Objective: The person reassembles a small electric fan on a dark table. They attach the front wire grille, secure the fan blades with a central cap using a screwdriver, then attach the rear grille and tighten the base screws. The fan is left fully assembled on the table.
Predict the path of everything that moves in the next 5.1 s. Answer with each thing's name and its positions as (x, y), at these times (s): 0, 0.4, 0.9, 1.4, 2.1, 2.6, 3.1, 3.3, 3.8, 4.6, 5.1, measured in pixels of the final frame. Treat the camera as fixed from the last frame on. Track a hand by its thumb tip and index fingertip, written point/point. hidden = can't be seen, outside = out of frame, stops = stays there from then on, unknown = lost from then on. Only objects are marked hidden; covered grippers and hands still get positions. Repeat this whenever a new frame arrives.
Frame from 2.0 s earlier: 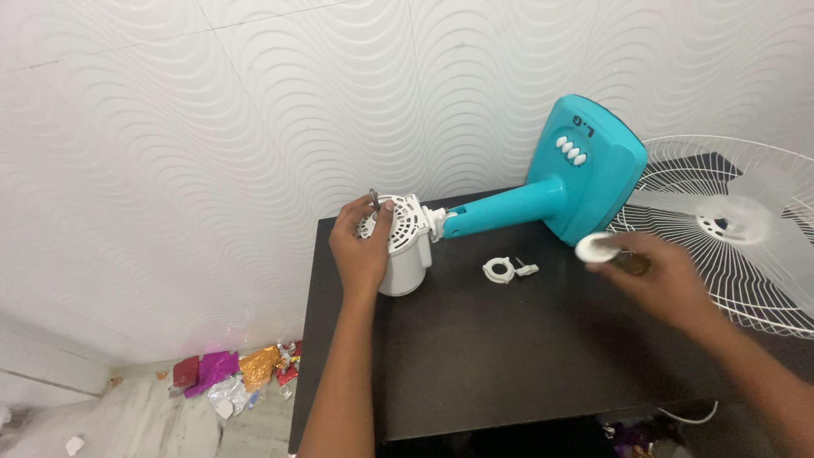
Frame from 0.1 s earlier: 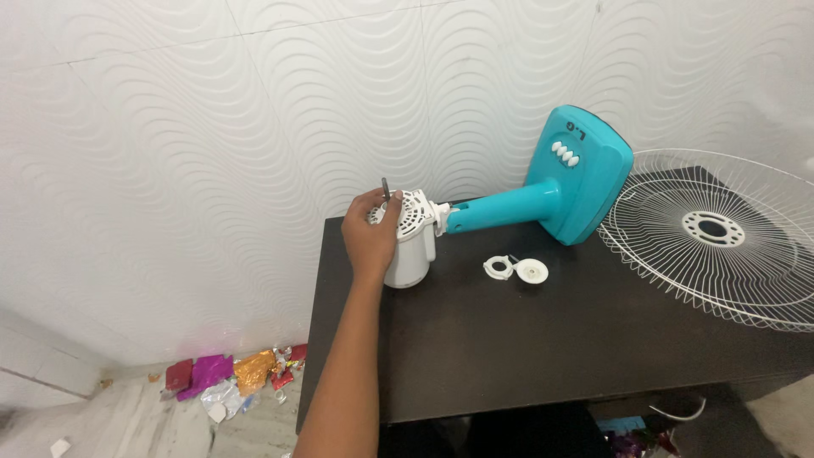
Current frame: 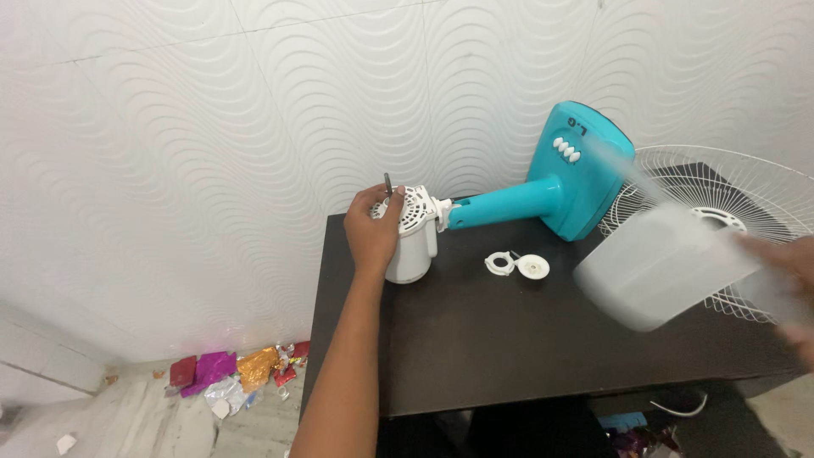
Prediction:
white wire fan grille: (716, 224) (716, 224) (716, 224) (731, 221) (532, 75) (398, 190) (386, 209) (391, 209) (391, 220) (399, 220) (400, 223)
translucent three-blade fan propeller: (687, 248) (503, 290) (488, 294) stops
left hand: (401, 189)/(394, 200) (402, 187)/(395, 200) (399, 189)/(394, 202) (402, 195)/(397, 201) (431, 244)/(368, 200) (437, 264)/(383, 222) (429, 270)/(380, 231) stops
right hand: (745, 327)/(735, 248) (573, 340)/(537, 268) (575, 311)/(569, 253) (717, 304)/(721, 296) (580, 248)/(564, 225) (469, 304)/(452, 295) (475, 309)/(459, 297) (501, 305)/(478, 280) (484, 337)/(470, 287) (524, 191)/(514, 181) (519, 181)/(508, 174)

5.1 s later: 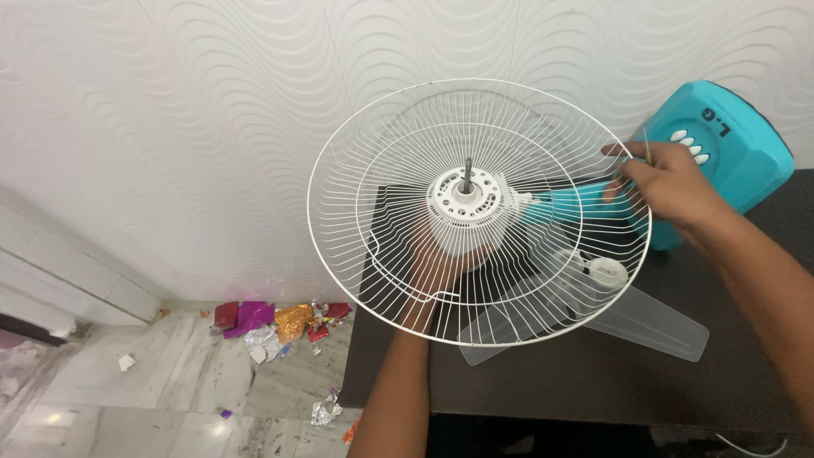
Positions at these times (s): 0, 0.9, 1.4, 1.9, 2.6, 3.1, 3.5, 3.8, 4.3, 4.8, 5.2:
white plastic ring nut: (567, 265) (567, 265) (567, 265) (567, 265) hidden hidden hidden hidden hidden (619, 234) (604, 153)
small yellow-handled screwdriver: (649, 153) (628, 134) (630, 131) (638, 192) (647, 264) hidden hidden hidden hidden (658, 231) (672, 150)
right hand: (621, 164)/(605, 154) (606, 145)/(593, 134) (617, 152)/(601, 112) (660, 148)/(659, 146) (617, 278)/(618, 266) (592, 270)/(579, 244) (574, 262)/(565, 239) (574, 257)/(572, 243) (566, 263)/(561, 240) (620, 235)/(637, 214) (618, 151)/(619, 133)

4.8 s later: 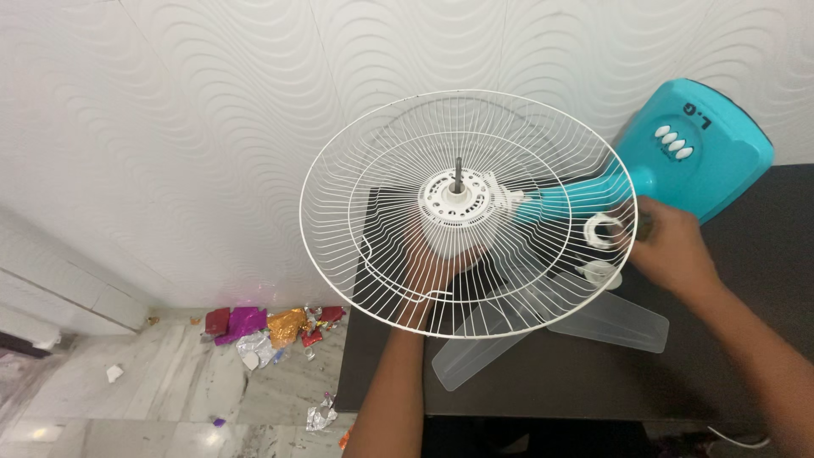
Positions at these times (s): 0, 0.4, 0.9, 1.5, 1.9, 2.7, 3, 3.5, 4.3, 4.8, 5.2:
white plastic ring nut: (603, 230) (586, 152) (460, 166) (460, 183) (458, 186) (460, 180) (462, 182) (456, 177) (462, 183) stops
small yellow-handled screwdriver: (641, 226) (651, 148) (475, 140) (485, 165) (482, 166) (488, 152) (493, 145) (493, 136) stops
left hand: (469, 253)/(447, 226) (467, 250)/(447, 226) (464, 247)/(448, 225) (425, 250)/(412, 234) (369, 156)/(362, 134) (448, 201)/(445, 160) (451, 183)/(447, 163) (439, 186)/(451, 159) (453, 182)/(451, 155) stops
right hand: (605, 231)/(620, 210) (599, 150)/(600, 133) (465, 160)/(452, 153) (469, 204)/(458, 173) (470, 206)/(459, 169) (472, 190)/(458, 168) (475, 190)/(460, 163) (482, 175)/(463, 158) (471, 171)/(475, 162) (468, 162)/(472, 169) (468, 179)/(458, 164)

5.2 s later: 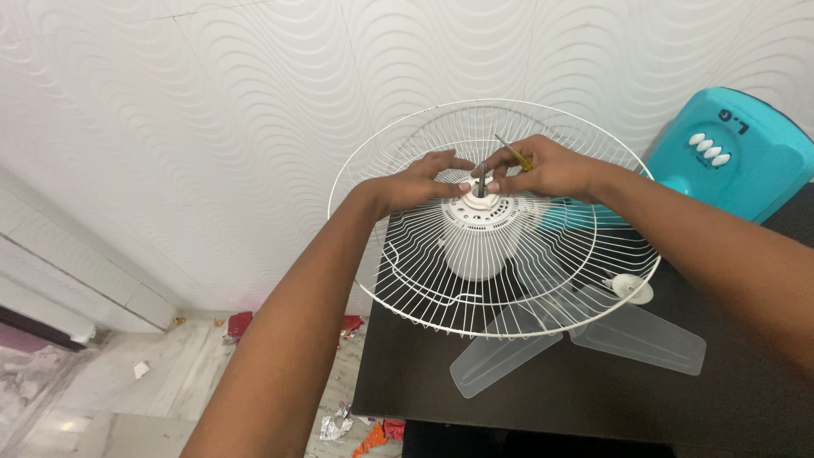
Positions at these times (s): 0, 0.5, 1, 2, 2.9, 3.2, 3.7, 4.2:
left hand: (472, 192)/(469, 165) (465, 185)/(471, 166) (473, 189)/(469, 166) (471, 186)/(469, 165) (468, 211)/(472, 174) (470, 211)/(474, 174) (470, 222)/(472, 181) (478, 218)/(473, 183)
right hand: (489, 194)/(480, 179) (488, 176)/(497, 189) (491, 197)/(478, 177) (494, 197)/(480, 181) (488, 189)/(487, 183) (493, 196)/(483, 183) (498, 171)/(484, 172) (493, 156)/(482, 178)

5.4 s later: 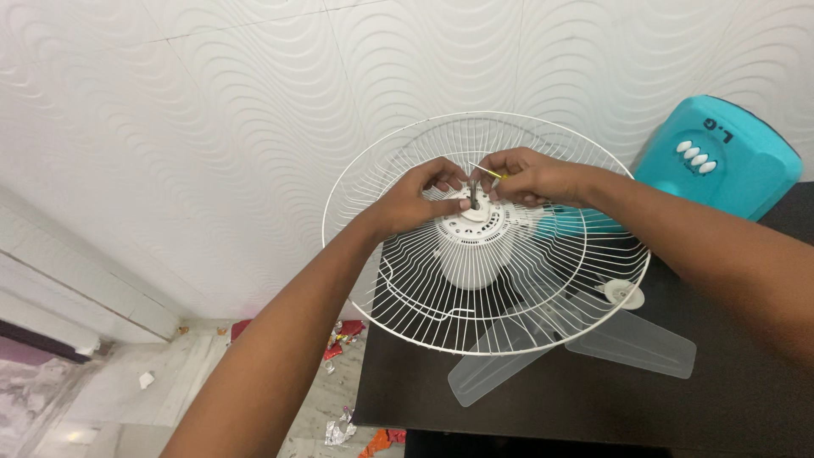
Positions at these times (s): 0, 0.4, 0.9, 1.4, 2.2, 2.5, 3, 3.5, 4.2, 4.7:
left hand: (468, 205)/(459, 190) (464, 223)/(463, 199) (466, 222)/(462, 170) (469, 221)/(458, 163) (459, 220)/(462, 192) (463, 215)/(458, 172) (465, 213)/(458, 165) (461, 209)/(458, 167) (457, 204)/(460, 163) (472, 227)/(465, 166)
right hand: (494, 195)/(473, 187) (489, 220)/(480, 196) (478, 169)/(500, 201) (476, 163)/(510, 199) (482, 200)/(489, 198) (483, 184)/(493, 196) (476, 181)/(501, 200) (480, 181)/(489, 196) (477, 179)/(484, 192) (477, 182)/(492, 198)

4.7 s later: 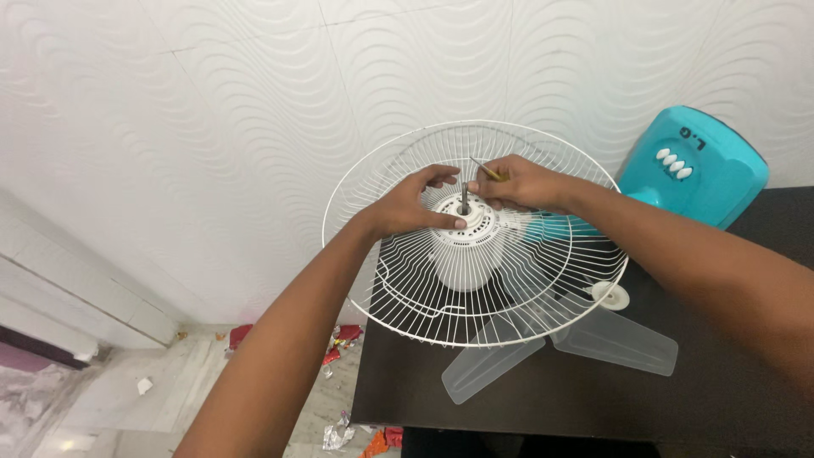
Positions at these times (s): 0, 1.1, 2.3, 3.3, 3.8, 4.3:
small yellow-handled screwdriver: (490, 172) (487, 175) (488, 178) (474, 189) stops
left hand: (463, 232)/(456, 173) (459, 213)/(454, 177) (454, 218)/(456, 175) (460, 238)/(457, 168) (467, 246)/(453, 173) (452, 232)/(443, 158)

